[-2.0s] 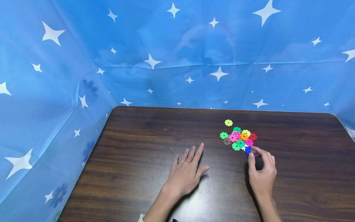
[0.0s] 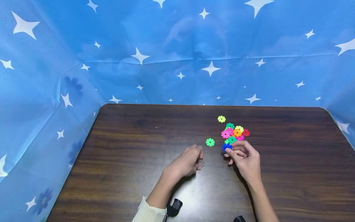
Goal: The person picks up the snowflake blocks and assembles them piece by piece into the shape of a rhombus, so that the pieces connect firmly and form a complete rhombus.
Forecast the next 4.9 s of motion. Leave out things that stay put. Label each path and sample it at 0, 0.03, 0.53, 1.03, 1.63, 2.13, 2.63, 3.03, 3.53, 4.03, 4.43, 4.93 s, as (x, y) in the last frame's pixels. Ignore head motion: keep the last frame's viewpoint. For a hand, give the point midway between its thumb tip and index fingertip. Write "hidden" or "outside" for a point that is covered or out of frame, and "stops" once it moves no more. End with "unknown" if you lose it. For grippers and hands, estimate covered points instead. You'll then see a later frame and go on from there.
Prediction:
blue snowflake block: (227, 148) (226, 148) (223, 149) (211, 154) (211, 157) (208, 159) (207, 160) (207, 160) (208, 153) stops
light green snowflake block: (210, 142) (210, 142) (210, 142) (210, 142) (210, 142) (210, 142) (210, 142) (210, 142) (210, 142) (214, 151) (217, 151) (216, 148)
left hand: (194, 160) (194, 160) (194, 158) (197, 157) (199, 156) (198, 157) (197, 157) (197, 157) (198, 152) (202, 150) stops
right hand: (222, 145) (221, 146) (218, 147) (208, 152) (207, 154) (206, 155) (206, 158) (206, 159) (212, 141) (205, 148) stops

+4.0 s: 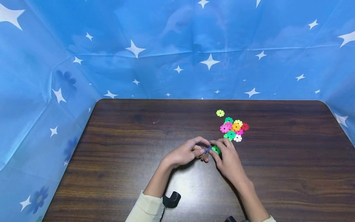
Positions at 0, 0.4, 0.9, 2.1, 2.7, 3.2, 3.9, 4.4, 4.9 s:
blue snowflake block: (208, 150) (207, 150) (207, 150) (203, 155) (207, 150) (207, 150) (211, 157) (207, 157) (204, 158)
brown snowflake block: (204, 156) (202, 156) (202, 156) (198, 160) (200, 156) (201, 156) (211, 165) (204, 163) (200, 164)
teal snowflake block: (231, 134) (231, 134) (231, 134) (231, 134) (231, 134) (226, 143) (219, 145) (217, 146) (215, 149)
right hand: (204, 144) (208, 143) (206, 144) (201, 150) (210, 136) (217, 138) (212, 141) (211, 142) (209, 145)

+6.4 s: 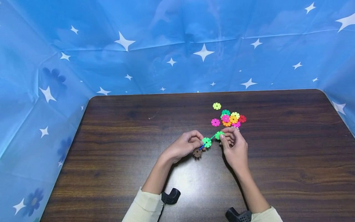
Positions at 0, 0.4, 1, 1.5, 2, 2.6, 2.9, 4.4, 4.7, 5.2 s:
brown snowflake block: (197, 153) (196, 153) (196, 152) (195, 154) (194, 155) (194, 155) (193, 155) (200, 158) (201, 159) (204, 159)
teal snowflake block: (212, 138) (213, 139) (213, 139) (212, 141) (211, 142) (211, 143) (211, 143) (205, 137) (202, 137) (201, 137)
light green snowflake block: (220, 136) (219, 134) (218, 135) (216, 136) (216, 137) (215, 138) (215, 138) (206, 130) (202, 130) (200, 130)
white snowflake block: (236, 128) (236, 128) (236, 128) (236, 128) (236, 128) (236, 128) (236, 128) (234, 135) (231, 137) (214, 136)
left hand: (198, 141) (198, 141) (198, 141) (198, 143) (198, 143) (197, 143) (197, 144) (198, 133) stops
right hand: (214, 132) (214, 130) (213, 130) (211, 132) (210, 133) (209, 134) (209, 135) (223, 132) (219, 132) (209, 136)

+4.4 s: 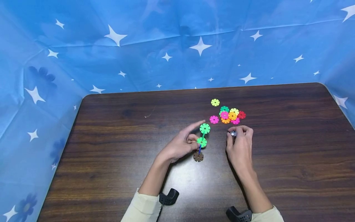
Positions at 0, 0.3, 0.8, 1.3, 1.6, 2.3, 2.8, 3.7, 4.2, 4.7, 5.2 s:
brown snowflake block: (199, 157) (200, 158) (203, 159) (202, 161) (202, 162) (201, 164) (200, 161) (201, 159) stops
light green snowflake block: (205, 128) (201, 128) (198, 129) (201, 131) (201, 131) (202, 133) (200, 131) (198, 128) stops
white snowflake block: (234, 133) (230, 136) (212, 135) (209, 137) (207, 137) (207, 138) (206, 136) (205, 134) (204, 134) (205, 135) (204, 132)
orange snowflake block: (225, 121) (225, 121) (225, 121) (225, 121) (225, 121) (225, 121) (222, 121) (214, 136) (212, 137) (210, 140) (209, 136)
magenta snowflake block: (236, 121) (236, 121) (236, 121) (236, 121) (236, 121) (236, 121) (236, 121) (236, 121) (236, 121) (236, 121) (227, 128)
orange snowflake block: (232, 116) (232, 116) (232, 116) (232, 116) (232, 116) (232, 116) (233, 116) (226, 124) stops
right hand: (222, 130) (218, 130) (207, 134) (205, 136) (202, 137) (202, 138) (214, 126) (206, 134) (205, 136) (203, 139) (206, 133)

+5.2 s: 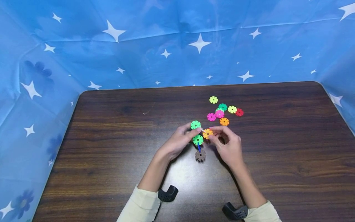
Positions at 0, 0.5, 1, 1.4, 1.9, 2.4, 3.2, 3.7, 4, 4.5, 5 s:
blue snowflake block: (199, 148) (197, 146) (196, 145) (196, 145) (196, 145) (195, 144) (194, 146) (196, 143) (194, 142) (194, 138) (193, 137)
brown snowflake block: (200, 156) (198, 155) (198, 153) (198, 152) (197, 151) (196, 152) (195, 153) (197, 151) (196, 150) (195, 146) (195, 144)
light green snowflake block: (198, 140) (198, 141) (197, 138) (197, 138) (196, 138) (196, 137) (195, 139) (196, 137) (195, 136) (193, 132) (192, 131)
teal snowflake block: (197, 133) (196, 131) (194, 129) (193, 129) (193, 129) (192, 128) (192, 130) (191, 127) (191, 127) hidden hidden
light green snowflake block: (195, 125) (195, 124) (192, 122) (192, 122) (192, 122) (190, 121) (191, 123) (190, 122) (190, 120) (189, 119) (187, 119)
white snowflake block: (202, 129) (201, 129) (199, 127) (198, 127) (198, 127) (197, 126) (197, 127) (196, 125) (196, 125) (195, 123) (193, 122)
orange snowflake block: (207, 134) (207, 133) (205, 130) (204, 130) (204, 131) (203, 129) (203, 131) (203, 128) (202, 128) (201, 125) (199, 124)
magenta snowflake block: (225, 126) (216, 132) (212, 135) (213, 135) (212, 133) (211, 134) (209, 136) (209, 133) (209, 133) (209, 129) (207, 127)
orange snowflake block: (224, 121) (224, 121) (224, 121) (224, 121) (224, 121) (224, 121) (224, 121) (222, 126) (219, 131) (218, 132) (216, 130)
right hand: (204, 130) (206, 129) (205, 133) (204, 134) (205, 132) (204, 133) (202, 135) (214, 124) (212, 127) (210, 129) (208, 128)

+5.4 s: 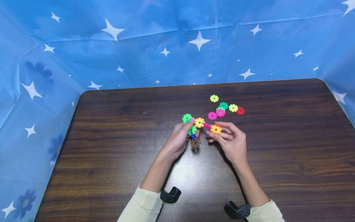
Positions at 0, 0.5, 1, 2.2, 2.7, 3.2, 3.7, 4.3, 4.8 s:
blue snowflake block: (193, 136) (193, 137) (193, 138) (195, 138) (195, 136) (195, 134) (196, 133) (194, 128) (194, 127)
brown snowflake block: (195, 142) (196, 145) (195, 145) (196, 146) (197, 144) (196, 142) (198, 139) (198, 134) (199, 133)
light green snowflake block: (192, 129) (194, 132) (194, 132) (195, 133) (195, 128) (195, 128) (192, 125) (190, 122) (189, 120)
teal snowflake block: hidden hidden hidden hidden (193, 123) (192, 122) (189, 119) (185, 116) (185, 115)
light green snowflake block: (187, 118) (189, 119) (189, 118) (188, 118) (192, 116) (191, 114) (186, 112) (180, 111) (180, 109)
white snowflake block: (194, 120) (195, 122) (195, 121) (194, 121) (198, 121) (197, 120) (193, 114) (187, 111) (188, 110)
orange snowflake block: (200, 123) (201, 124) (201, 124) (201, 122) (201, 126) (200, 124) (199, 117) (194, 112) (194, 111)
magenta snowflake block: (207, 126) (208, 127) (208, 127) (208, 125) (206, 131) (205, 130) (205, 119) (200, 113) (200, 112)
orange snowflake block: (216, 129) (216, 129) (215, 130) (215, 127) (211, 135) (208, 135) (209, 121) (204, 113) (204, 112)
pink snowflake block: (212, 115) (212, 115) (212, 115) (212, 115) (211, 115) (217, 130) (219, 125) (207, 130) (208, 132)
right hand: (207, 128) (206, 128) (206, 130) (208, 124) (210, 121) (208, 126) (211, 123) (202, 129) (202, 131)

